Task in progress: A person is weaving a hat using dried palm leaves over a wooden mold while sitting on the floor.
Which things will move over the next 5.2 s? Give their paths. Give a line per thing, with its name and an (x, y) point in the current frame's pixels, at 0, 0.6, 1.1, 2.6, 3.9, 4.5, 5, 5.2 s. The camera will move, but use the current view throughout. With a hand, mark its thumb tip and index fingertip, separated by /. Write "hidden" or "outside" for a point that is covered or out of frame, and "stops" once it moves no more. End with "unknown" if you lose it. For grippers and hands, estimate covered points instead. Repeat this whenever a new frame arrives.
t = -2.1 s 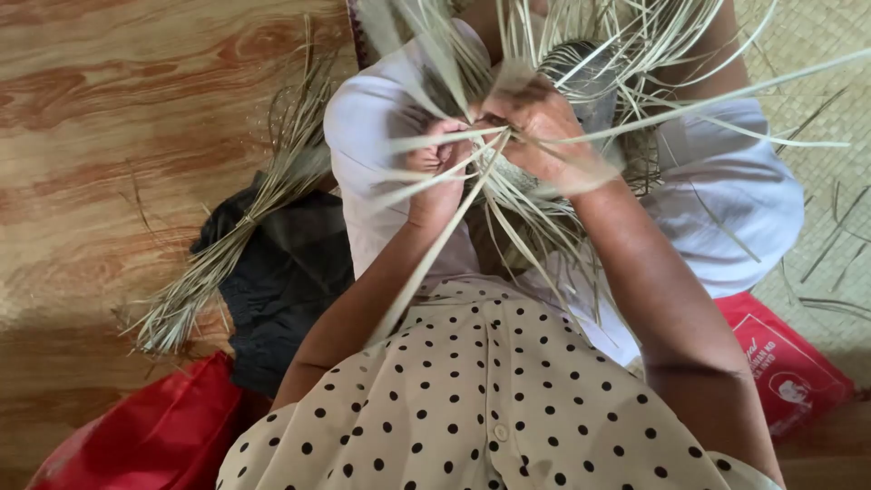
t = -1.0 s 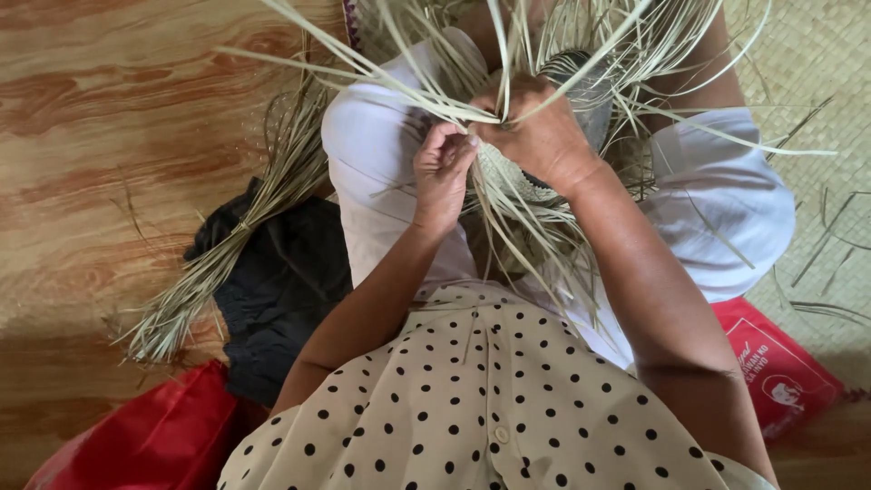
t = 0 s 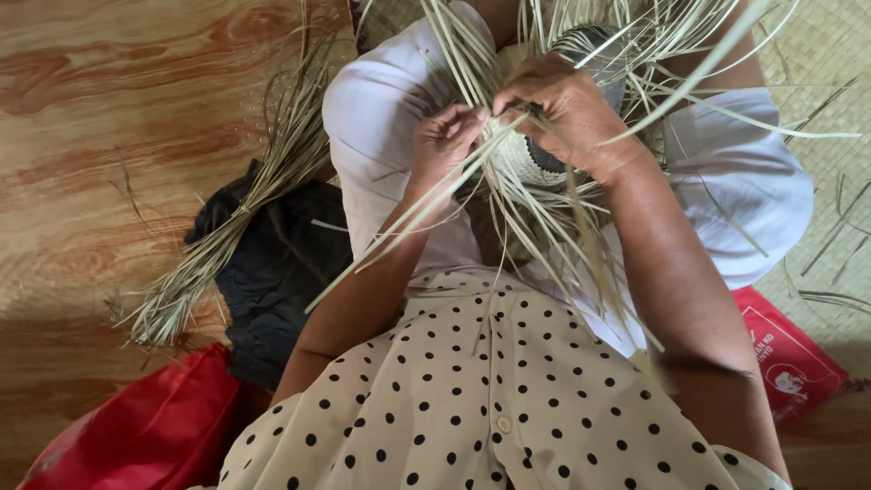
left hand: (483, 121)/(487, 115) (484, 123)/(485, 114) (485, 128)/(484, 113) (485, 125)/(479, 112) (495, 121)/(497, 108) (495, 111)/(498, 96) (494, 113)/(502, 109) (493, 114)/(495, 101)
right hand: (494, 124)/(498, 116) (502, 97)/(502, 103) (478, 106)/(481, 110) (483, 100)/(483, 76) (489, 82)/(494, 67) (505, 97)/(498, 89) (496, 69)/(500, 73) (494, 76)/(489, 67)

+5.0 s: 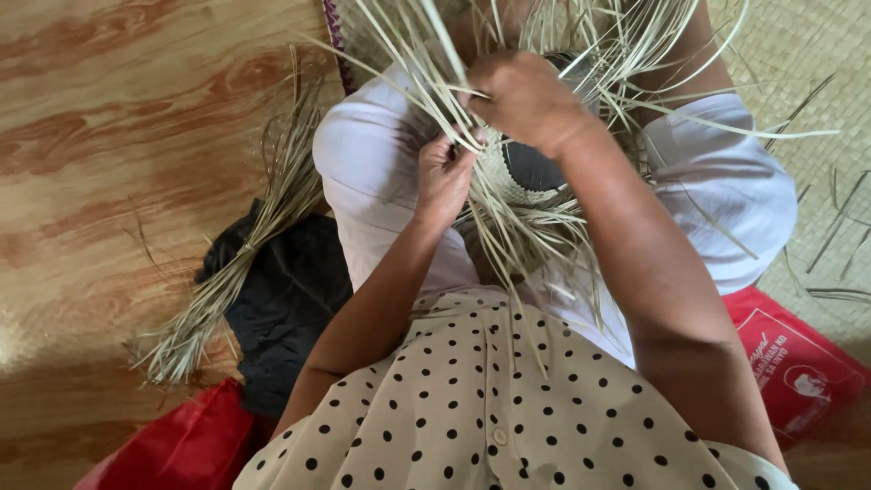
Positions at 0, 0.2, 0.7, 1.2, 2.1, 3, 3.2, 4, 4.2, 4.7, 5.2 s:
left hand: (478, 138)/(485, 134) (476, 140)/(477, 128) (472, 137)/(466, 131) (484, 135)/(480, 135) (496, 128)/(493, 134) (487, 139)/(485, 138) (478, 140)/(483, 133) (484, 132)/(482, 126) (486, 131)/(484, 126) (489, 131)/(489, 123) (491, 130)/(488, 115)
right hand: (474, 99)/(478, 103) (472, 106)/(467, 98) (501, 141)/(494, 134) (520, 138)/(500, 121) (499, 139)/(500, 139) (502, 117)/(491, 128) (513, 150)/(500, 141) (481, 98)/(458, 99) (489, 101)/(476, 90) (508, 121)/(501, 119) (491, 92)/(502, 91)

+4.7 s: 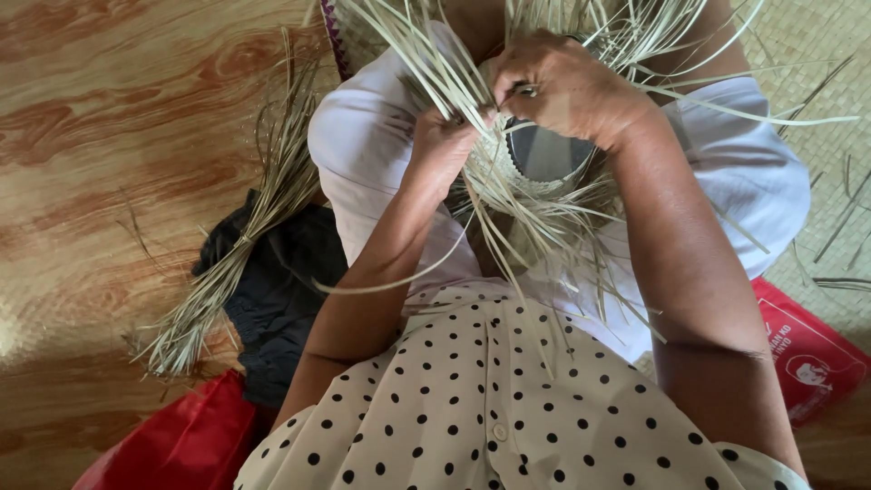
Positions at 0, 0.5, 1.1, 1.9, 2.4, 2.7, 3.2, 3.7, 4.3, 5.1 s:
right hand: (509, 108)/(501, 107) (491, 78)/(503, 76) (477, 93)/(486, 106) (506, 97)/(503, 97) (560, 100)/(540, 92) (563, 94)/(550, 81) (510, 62)/(508, 51) (576, 95)/(585, 108) (538, 108)/(537, 108) unknown

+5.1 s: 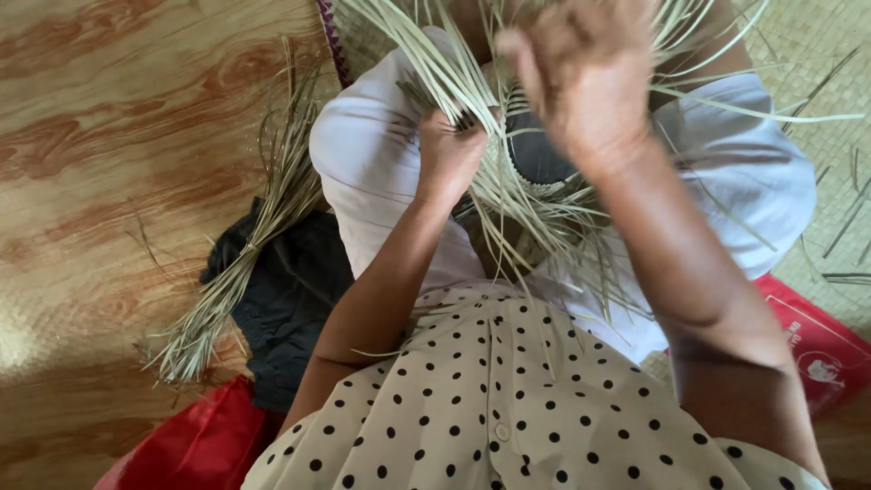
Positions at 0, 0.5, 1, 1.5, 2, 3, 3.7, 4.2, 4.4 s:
partly woven palm-leaf hat on dark mold: (540, 121) (542, 119) (545, 118) (537, 116) (545, 119) (522, 124) (522, 120) (518, 121) (514, 123)
left hand: (490, 123)/(492, 116) (494, 102)/(494, 111) (495, 113)/(497, 101) (495, 111)/(491, 104) (468, 129)/(455, 125) (441, 144)/(441, 139) (441, 143)/(439, 138) (441, 142)/(442, 137) (440, 143)/(441, 147)

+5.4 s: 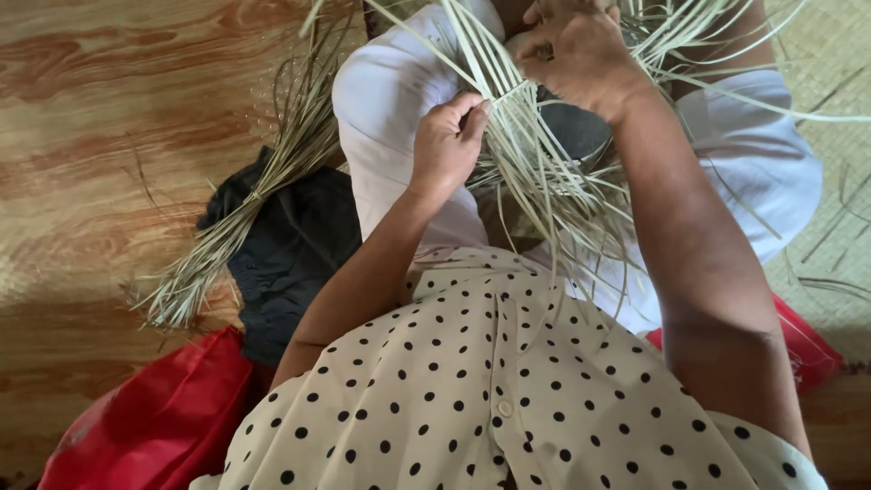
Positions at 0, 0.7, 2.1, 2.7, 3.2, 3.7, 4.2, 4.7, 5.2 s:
right hand: (524, 68)/(519, 72) (544, 56)/(544, 53) (472, 88)/(471, 80) (554, 124)/(511, 99) (553, 132)/(538, 78) (502, 114)/(493, 98) (493, 101)/(485, 92) (493, 105)/(495, 106) (480, 86)/(480, 81)

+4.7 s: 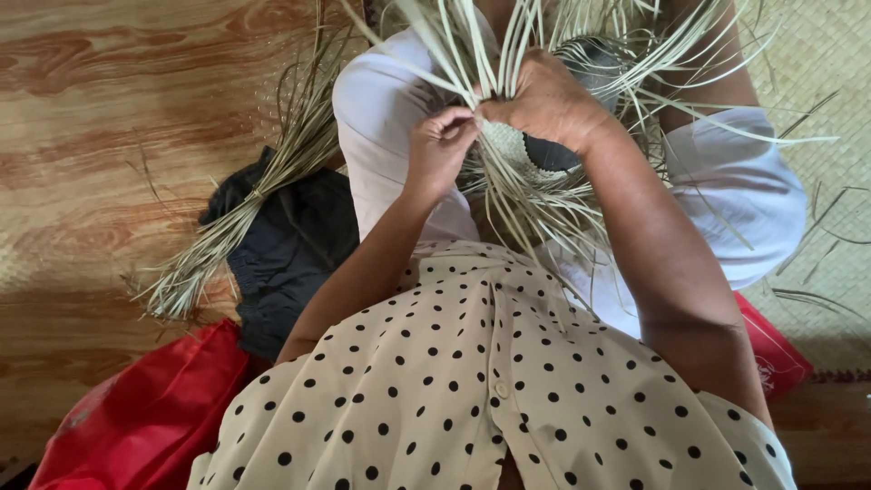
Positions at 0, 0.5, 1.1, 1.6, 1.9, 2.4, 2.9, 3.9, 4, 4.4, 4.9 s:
left hand: (478, 128)/(480, 118) (481, 129)/(485, 119) (482, 126)/(479, 118) (474, 122)/(481, 117) (485, 124)/(489, 115) (488, 121)/(485, 126) (494, 123)/(499, 118) (492, 119)/(494, 118) (496, 115)/(501, 111) (500, 112)/(505, 99) (504, 117)/(502, 108)
right hand: (487, 110)/(490, 111) (476, 93)/(476, 87) (486, 106)/(487, 108) (492, 123)/(493, 104) (476, 93)/(485, 100) (497, 109)/(491, 105) (477, 77)/(482, 78) (506, 93)/(502, 90) (499, 68)/(493, 62) (511, 97)/(506, 89) (520, 99)/(518, 95)

